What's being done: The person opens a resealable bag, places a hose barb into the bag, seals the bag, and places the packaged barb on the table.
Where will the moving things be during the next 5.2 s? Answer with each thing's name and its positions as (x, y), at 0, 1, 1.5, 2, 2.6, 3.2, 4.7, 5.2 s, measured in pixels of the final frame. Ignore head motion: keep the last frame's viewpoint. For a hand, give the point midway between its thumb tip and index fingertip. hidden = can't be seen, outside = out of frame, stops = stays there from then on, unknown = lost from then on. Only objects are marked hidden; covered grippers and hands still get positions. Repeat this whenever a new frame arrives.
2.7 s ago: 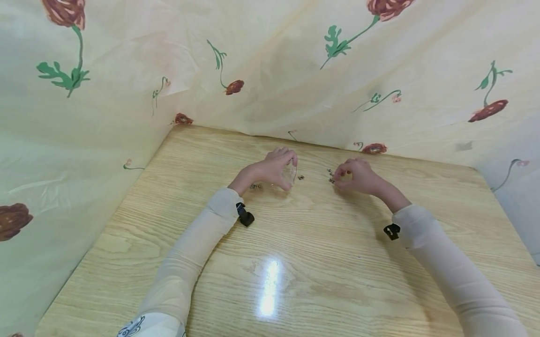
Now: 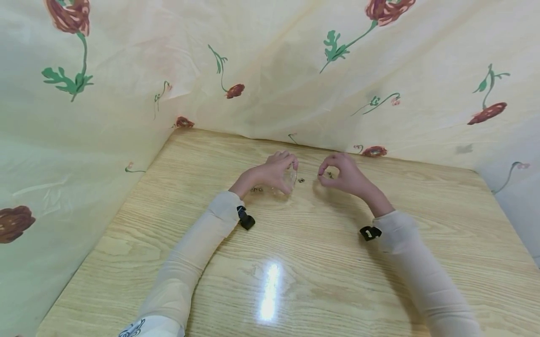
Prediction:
small metal hose barb: (319, 175) (299, 167) (296, 170) (294, 174) hidden hidden hidden hidden
right hand: (329, 176) (310, 168) (308, 171) (304, 175) (303, 177) (302, 178) (329, 173) (340, 179)

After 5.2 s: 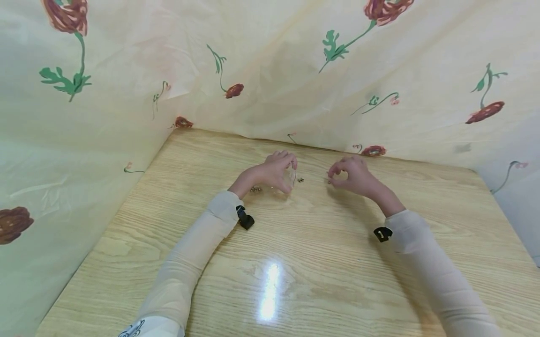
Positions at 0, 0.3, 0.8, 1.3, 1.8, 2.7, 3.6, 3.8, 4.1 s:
small metal hose barb: (328, 179) (328, 179) (328, 179) (328, 180) (328, 181) (312, 176) (296, 174) (294, 175) hidden
left hand: (301, 179) (300, 180) (300, 179) (299, 186) (297, 189) stops
right hand: (340, 179) (340, 181) (338, 182) (338, 183) (338, 185) (322, 175) (306, 175) (304, 176) (301, 179)

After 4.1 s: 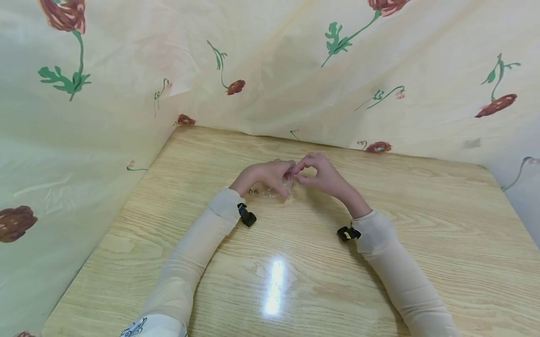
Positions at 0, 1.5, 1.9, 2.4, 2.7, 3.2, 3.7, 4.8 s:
clear resealable plastic bag: (271, 191) (271, 192) (271, 191) (270, 192) (271, 192) (273, 191) (278, 186) (283, 182)
left hand: (297, 186) (298, 186) (297, 186) (297, 186) (297, 186) (298, 184) (305, 177) (312, 169)
right hand: (304, 176) (301, 181) (300, 182) (299, 183) (300, 182) (314, 179) (328, 180) (347, 174)

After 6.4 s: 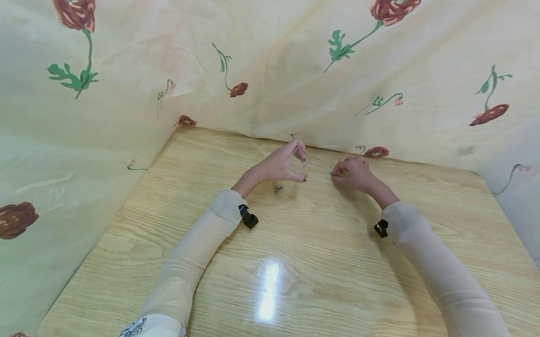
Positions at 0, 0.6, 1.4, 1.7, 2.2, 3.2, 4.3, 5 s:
small metal hose barb: (332, 175) (329, 175) (315, 166) (312, 170) hidden hidden hidden hidden
left hand: (315, 165) (314, 166) (315, 172) (315, 173) stops
right hand: (342, 178) (341, 177) (326, 168) (323, 172) (319, 172) (321, 173) (332, 177) (343, 175)

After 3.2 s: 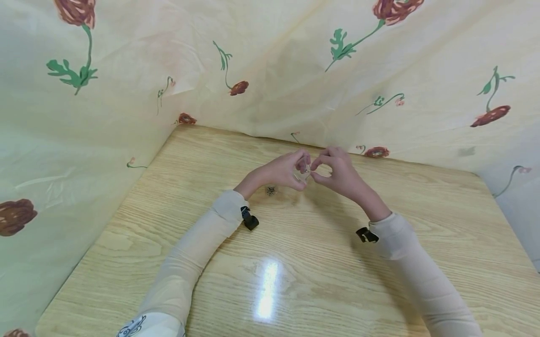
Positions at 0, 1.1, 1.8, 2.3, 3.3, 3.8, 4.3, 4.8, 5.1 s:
right hand: (321, 173) (332, 177) (343, 175) stops

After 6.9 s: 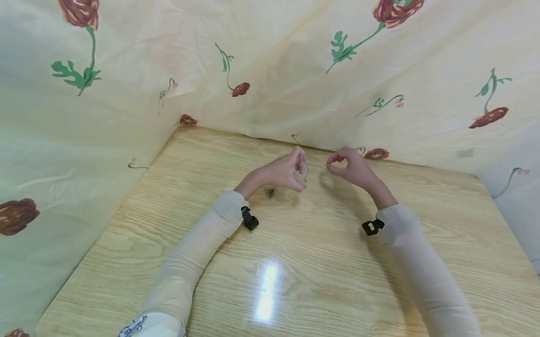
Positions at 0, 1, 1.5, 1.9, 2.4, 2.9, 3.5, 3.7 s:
small metal hose barb: (327, 166) (321, 156) (319, 156) (316, 159) (312, 163) (307, 167) hidden hidden
right hand: (337, 165) (332, 156) (330, 159) (326, 162) (323, 166) (318, 169) stops

